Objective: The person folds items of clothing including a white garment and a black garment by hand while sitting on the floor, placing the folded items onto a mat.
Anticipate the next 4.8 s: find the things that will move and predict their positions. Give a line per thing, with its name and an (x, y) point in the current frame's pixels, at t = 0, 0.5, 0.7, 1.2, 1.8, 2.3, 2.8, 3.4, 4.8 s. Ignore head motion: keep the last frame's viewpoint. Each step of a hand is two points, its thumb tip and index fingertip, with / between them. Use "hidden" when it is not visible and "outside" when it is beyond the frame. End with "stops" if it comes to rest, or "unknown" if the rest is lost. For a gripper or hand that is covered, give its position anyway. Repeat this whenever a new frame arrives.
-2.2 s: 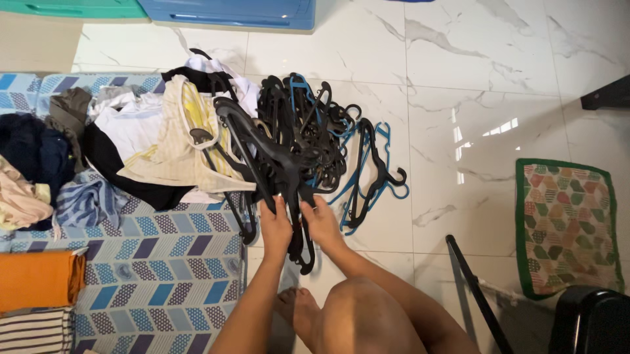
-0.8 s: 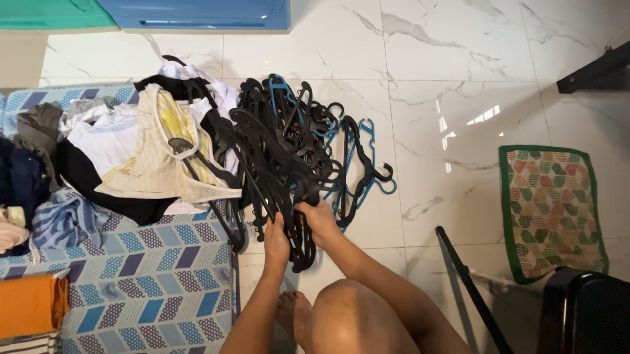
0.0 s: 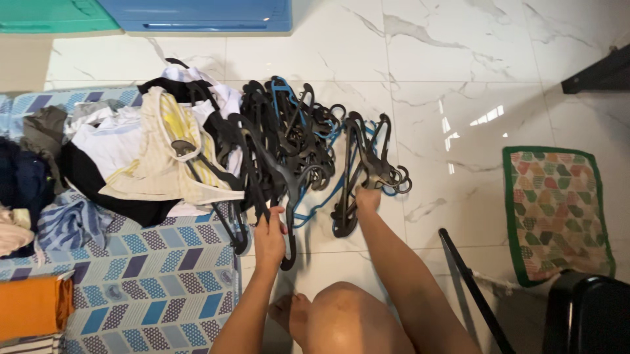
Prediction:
cream tank top with yellow patch: (162, 159) (162, 159) (162, 159) (162, 159) (94, 156) (92, 317) (49, 296) (108, 239) (166, 276)
black plastic hanger: (215, 175) (215, 175) (215, 175) (206, 179) (71, 179) (23, 296) (63, 225) (89, 102) (349, 184)
black plastic hanger: (276, 182) (273, 224) (347, 173) (357, 177) hidden hidden hidden hidden hidden
bunch of black hangers: (362, 172) (345, 176) stops
left hand: (273, 211)/(283, 212) (272, 231)/(284, 247) (217, 205)/(236, 207) (234, 234)/(225, 237) (62, 231)/(90, 233) (49, 318)/(57, 310) outside (110, 262)/(83, 234) (133, 285)/(128, 260)
right hand: (357, 187)/(363, 184) (303, 198)/(298, 189) (341, 170)/(340, 177) (360, 189)/(358, 192) (206, 177)/(196, 131) (58, 241)/outside (139, 181)/(140, 167) (147, 133)/(156, 143) (352, 182)/(353, 198)

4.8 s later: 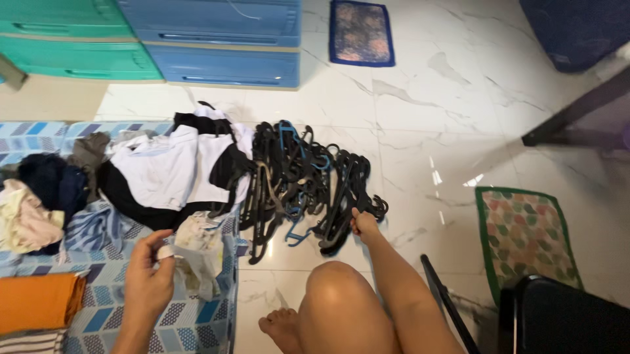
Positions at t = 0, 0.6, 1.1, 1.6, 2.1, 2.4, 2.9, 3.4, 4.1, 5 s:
cream tank top with yellow patch: (195, 254) (184, 252) (198, 233) (132, 267) (126, 282) (137, 283) (141, 266) (155, 278) (157, 214) (107, 209)
left hand: (171, 255)/(170, 234) (121, 236)/(103, 222) (176, 287)/(143, 267) (44, 290)/(82, 274) (28, 298)/(80, 287) (38, 294)/(107, 284) (78, 300)/(94, 283) (50, 294)/(36, 310) outside/(2, 307) outside
right hand: (352, 204)/(352, 217) (154, 258)/(160, 244) (185, 108)/(164, 123) (129, 232)/(125, 201) (81, 301)/(81, 295) (72, 327)/(68, 312) (85, 272)/(87, 274) (121, 254)/(126, 238) (226, 136)/(213, 135) (218, 83)/(207, 84)

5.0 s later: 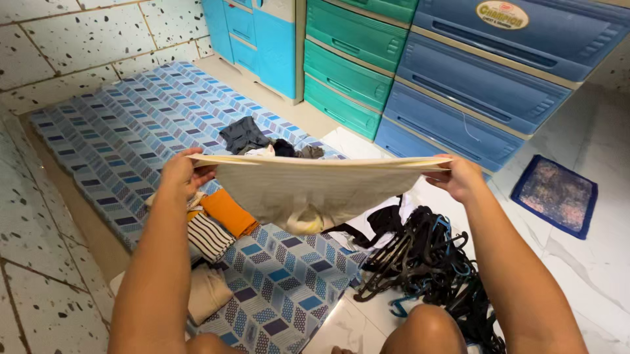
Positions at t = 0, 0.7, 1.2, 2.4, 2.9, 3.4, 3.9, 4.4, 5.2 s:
cream tank top with yellow patch: (315, 187) (321, 160) (294, 245) (316, 212) (319, 216) (320, 210) (324, 210) (321, 204) (313, 208)
left hand: (194, 159)/(201, 152) (210, 148)/(221, 153) (240, 203)/(256, 200) (226, 200)/(229, 194) (239, 210)/(238, 204) (226, 203)/(230, 199) (246, 206)/(241, 194) (225, 206)/(228, 198) (230, 209)/(226, 203)
right hand: (444, 160)/(436, 157) (457, 158)/(438, 158) (356, 198)/(355, 188) (396, 200)/(395, 189) (402, 200)/(401, 195) (418, 193)/(418, 189) (422, 189)/(425, 186) (424, 192)/(427, 183) (403, 192)/(402, 187)

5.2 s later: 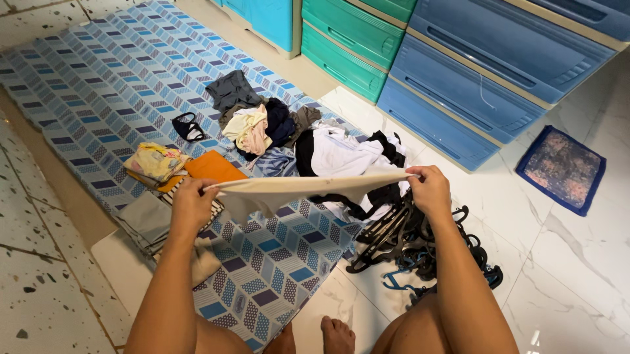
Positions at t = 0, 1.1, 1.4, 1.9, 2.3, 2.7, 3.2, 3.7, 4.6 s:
cream tank top with yellow patch: (310, 190) (315, 234) (318, 216) (324, 185) (321, 198) (316, 182) (310, 189) (328, 193) (354, 193)
left hand: (217, 188)/(213, 182) (314, 196)/(311, 204) (246, 181)/(249, 168) (207, 174)/(205, 177) (200, 177)/(210, 176) (202, 173)/(199, 175) (207, 174)/(210, 175) (225, 187)/(224, 180) (269, 225)/(269, 226)
right hand: (409, 177)/(408, 171) (323, 198)/(326, 200) (395, 169)/(389, 168) (450, 157)/(445, 156) (450, 159)/(444, 159) (426, 160)/(422, 157) (420, 161)/(414, 159) (431, 164)/(432, 153) (434, 165)/(454, 139)

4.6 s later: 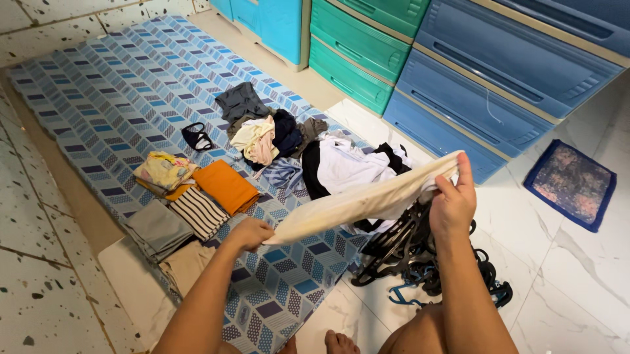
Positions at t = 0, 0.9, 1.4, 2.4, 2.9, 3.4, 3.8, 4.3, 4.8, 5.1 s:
cream tank top with yellow patch: (359, 204) (322, 204) (313, 209) (317, 227) (322, 187) (317, 228) (318, 234) (303, 243) (301, 230) (299, 233)
left hand: (274, 234)/(274, 235) (210, 195)/(211, 196) (222, 199)/(221, 188) (171, 186)/(196, 183) (189, 179)/(200, 190) (192, 173)/(210, 174) (330, 196)/(327, 203) (311, 213)/(311, 210) (305, 199)/(310, 202) (301, 199)/(307, 201)
right hand: (440, 177)/(460, 151) (429, 193)/(426, 186) (401, 204)/(396, 195) (465, 170)/(448, 176) (456, 173)/(453, 177) (435, 170)/(417, 169) (344, 195)/(333, 201) (323, 230)/(325, 212) (316, 226)/(320, 208) (312, 224)/(316, 212)

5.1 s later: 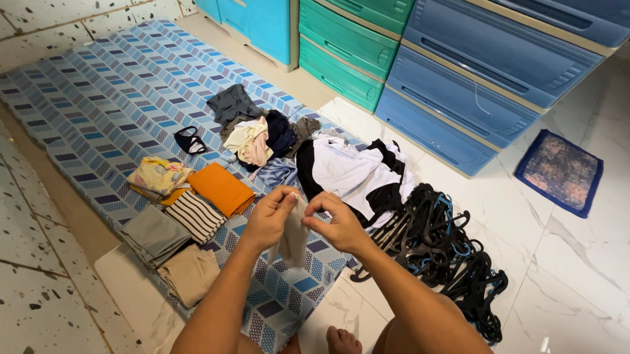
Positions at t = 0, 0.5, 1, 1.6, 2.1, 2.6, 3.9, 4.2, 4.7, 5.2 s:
cream tank top with yellow patch: (292, 231) (284, 229) (281, 231) (289, 217) (301, 209) (303, 247) (174, 154) (151, 180) stops
left hand: (293, 197)/(299, 199) (271, 185)/(280, 190) (229, 182)/(237, 189) (244, 183)/(249, 185) (264, 233)/(266, 232) (264, 238)/(262, 237) (171, 166)/(165, 161) (207, 203)/(210, 203) (268, 189)/(268, 187) (282, 196)/(281, 191)
right hand: (305, 222)/(308, 210) (296, 261)/(301, 244) (325, 240)/(330, 236) (339, 202)/(343, 195) (340, 239)/(336, 230) (331, 240)/(335, 239) (313, 242)/(314, 246) (315, 243)/(317, 247) (350, 205)/(355, 200) (370, 198)/(373, 205)

